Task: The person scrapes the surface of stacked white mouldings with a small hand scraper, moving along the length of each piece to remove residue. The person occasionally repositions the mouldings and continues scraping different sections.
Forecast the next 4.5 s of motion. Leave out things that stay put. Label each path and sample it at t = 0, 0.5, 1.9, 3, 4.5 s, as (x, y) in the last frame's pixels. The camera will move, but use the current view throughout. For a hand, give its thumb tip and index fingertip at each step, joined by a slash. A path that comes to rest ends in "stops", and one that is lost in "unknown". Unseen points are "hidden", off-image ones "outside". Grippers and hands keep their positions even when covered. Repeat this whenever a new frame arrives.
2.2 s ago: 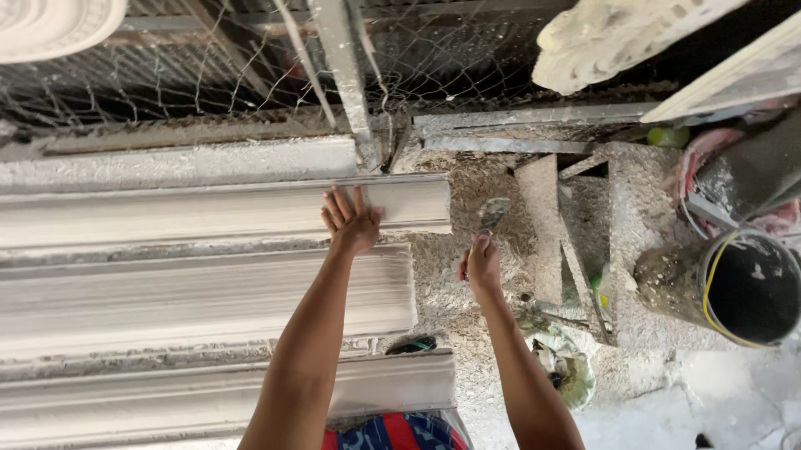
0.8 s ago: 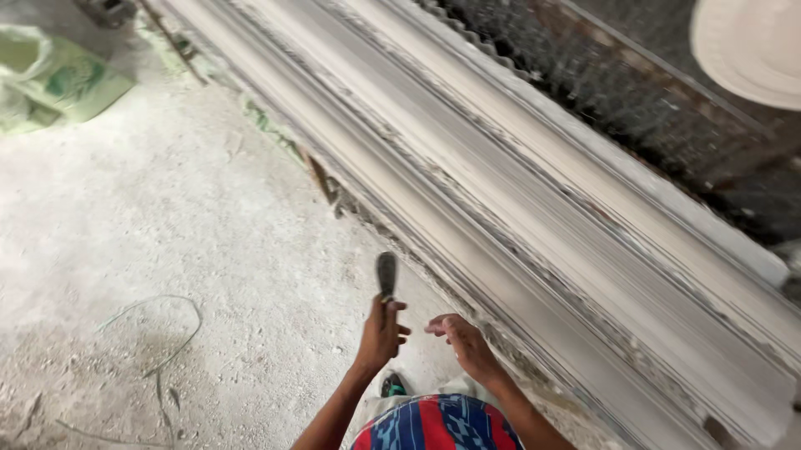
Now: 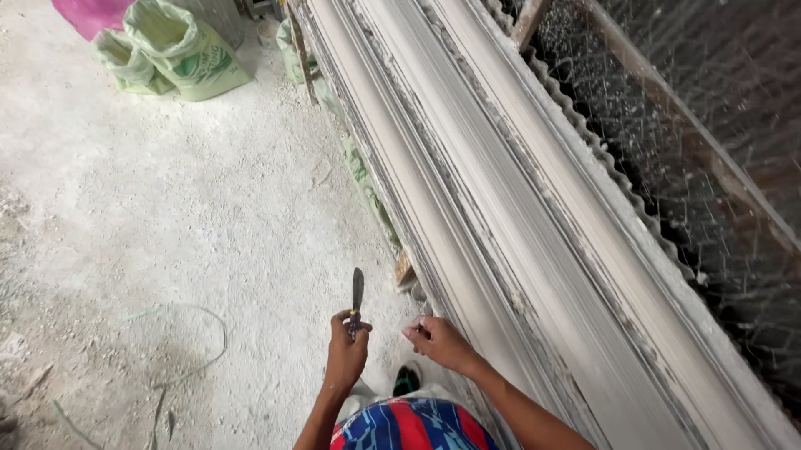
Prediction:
small metal hand scraper with purple handle: (357, 305) (343, 207) (438, 53) (440, 66) (421, 23)
left hand: (361, 329)/(351, 312) (340, 226)/(338, 208) (445, 63)/(435, 55) (448, 79)/(435, 69) (432, 23)/(425, 20)
right hand: (407, 332)/(409, 337) (378, 233)/(375, 230) (485, 112)/(520, 114) (483, 121)/(516, 123) (485, 122)/(519, 124)

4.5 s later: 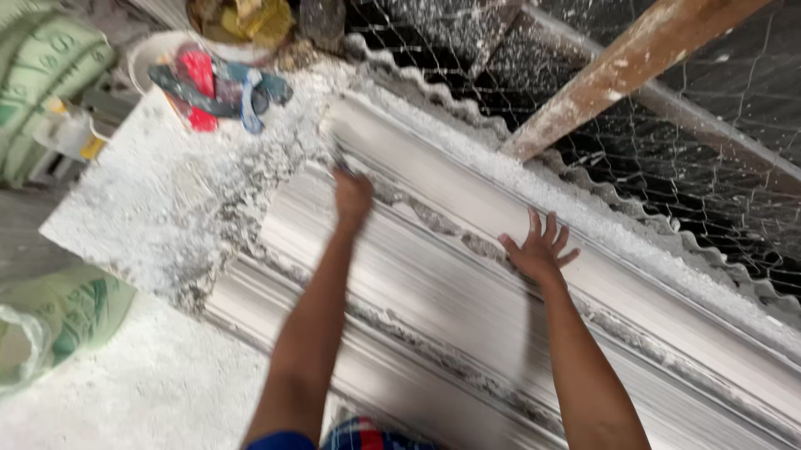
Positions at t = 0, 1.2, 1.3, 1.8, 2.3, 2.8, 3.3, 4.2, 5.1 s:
small metal hand scraper with purple handle: (340, 165) (370, 183) (357, 177) (363, 175) (384, 196) (402, 201) (393, 195) (427, 218) (464, 233)
left hand: (358, 161)/(339, 153) (358, 196)/(369, 182) (340, 188)/(351, 181) (342, 185)/(359, 185) (368, 202)/(385, 196) (385, 207)/(398, 206) (373, 203)/(387, 201) (410, 222)/(418, 220) (450, 243)/(458, 232)
right hand: (497, 238)/(531, 210) (531, 284)/(550, 269) (527, 276)/(551, 261) (521, 282)/(550, 265) (528, 289)/(547, 271) (541, 298)/(563, 279) (546, 295)/(553, 278) (538, 304)/(556, 282) (549, 298)/(551, 273)

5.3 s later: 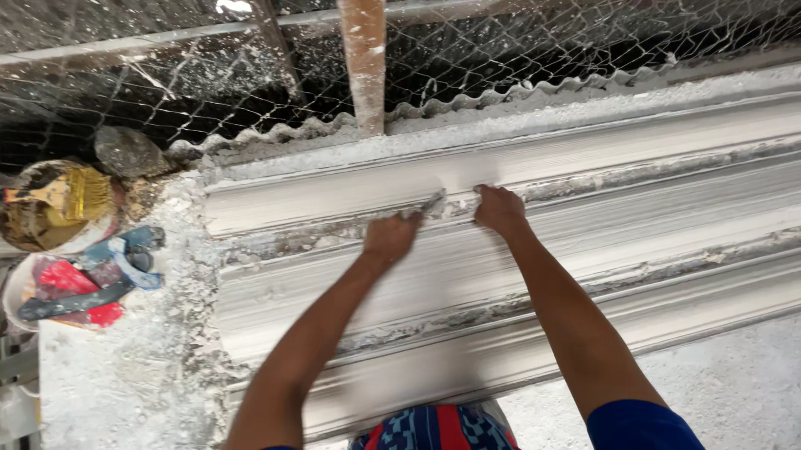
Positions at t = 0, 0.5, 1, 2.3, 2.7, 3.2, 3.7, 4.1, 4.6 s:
small metal hand scraper with purple handle: (422, 209) (409, 208) (414, 211) (505, 197) (506, 196) (520, 190) (551, 185) (579, 177) (618, 171)
left hand: (417, 224)/(421, 216) (399, 231)/(406, 216) (409, 233)/(412, 217) (495, 212)/(499, 209) (500, 210)/(500, 204) (517, 215)/(515, 201) (557, 205)/(550, 185) (575, 193)/(575, 186) (617, 187)/(608, 181)
right hand: (484, 212)/(476, 189) (539, 188)/(530, 175) (548, 187)/(538, 183) (559, 197)/(545, 179) (611, 189)/(605, 176) (662, 174)/(659, 152) (668, 165)/(660, 139) (700, 170)/(694, 149) (737, 174)/(730, 160)

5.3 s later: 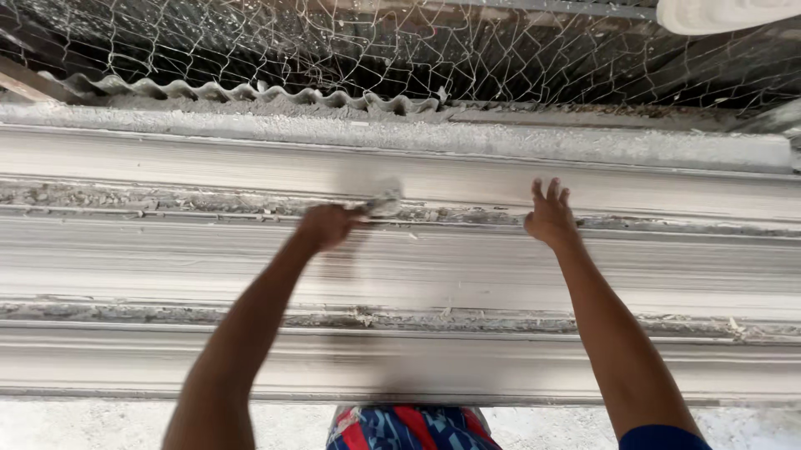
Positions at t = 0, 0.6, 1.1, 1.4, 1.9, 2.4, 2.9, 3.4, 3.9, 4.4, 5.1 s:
small metal hand scraper with purple handle: (370, 207) (450, 211) (441, 207) (505, 209) (507, 213) (548, 217) (562, 220) (593, 221) (600, 220) (614, 224) (677, 236)
left hand: (361, 221)/(371, 212) (435, 228)/(448, 208) (431, 218)/(440, 212) (493, 222)/(500, 214) (491, 226)/(498, 218) (529, 232)/(548, 217) (543, 233)/(551, 232) (581, 230)/(583, 230) (592, 236)/(597, 232) (612, 237)/(610, 232) (664, 248)/(667, 246)
right hand: (527, 211)/(535, 172) (545, 213)/(541, 177) (599, 232)/(602, 210) (610, 224)/(609, 205) (639, 220)/(639, 184) (649, 226)/(640, 189) (692, 277)/(693, 257) (742, 323)/(739, 306) outside outside outside

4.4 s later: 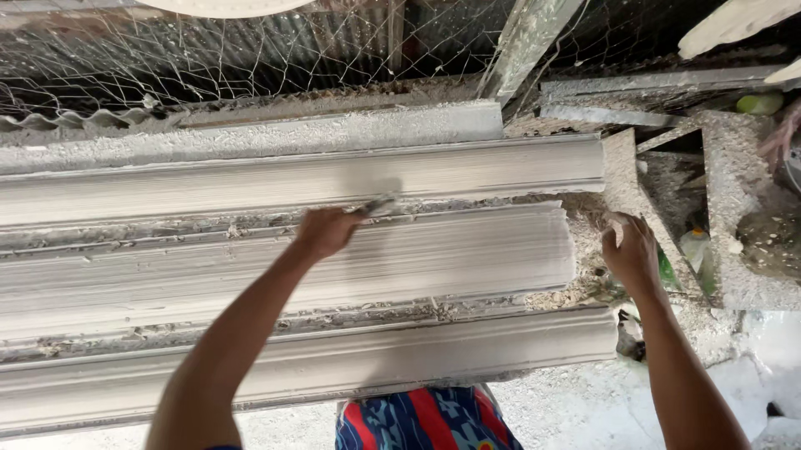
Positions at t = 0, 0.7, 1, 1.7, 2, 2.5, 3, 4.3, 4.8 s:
small metal hand scraper with purple handle: (368, 209) (438, 211) (435, 213) (452, 212) (459, 211) (468, 206) (508, 206) (554, 204) (558, 203)
left hand: (364, 223)/(370, 217) (423, 226)/(433, 223) (420, 229)/(429, 223) (437, 228)/(450, 220) (454, 220)/(455, 222) (455, 215)/(476, 200) (498, 223)/(504, 214) (548, 221)/(544, 221) (558, 216)/(551, 220)
right hand: (608, 227)/(610, 211) (591, 194)/(598, 177) (594, 203)/(595, 182) (589, 195)/(594, 185) (590, 190)/(592, 183) (586, 190)/(588, 184) (586, 186)/(586, 190) (605, 211)/(595, 194) (634, 225)/(640, 200)

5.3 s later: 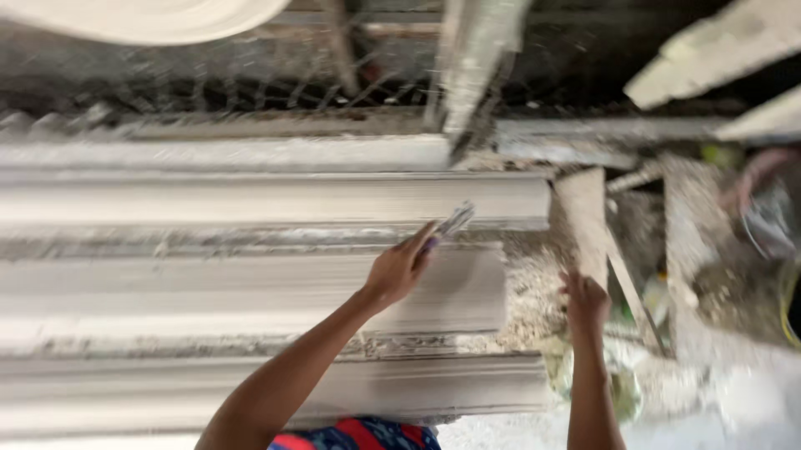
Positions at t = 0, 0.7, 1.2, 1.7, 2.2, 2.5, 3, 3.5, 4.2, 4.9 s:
small metal hand scraper with purple handle: (441, 231) (152, 410) outside outside outside outside outside outside outside outside
left hand: (429, 253)/(430, 222) (168, 426)/(151, 414) outside outside outside outside outside outside outside outside
right hand: (571, 271)/(565, 277) (275, 357)/(277, 354) outside outside outside outside outside outside outside outside

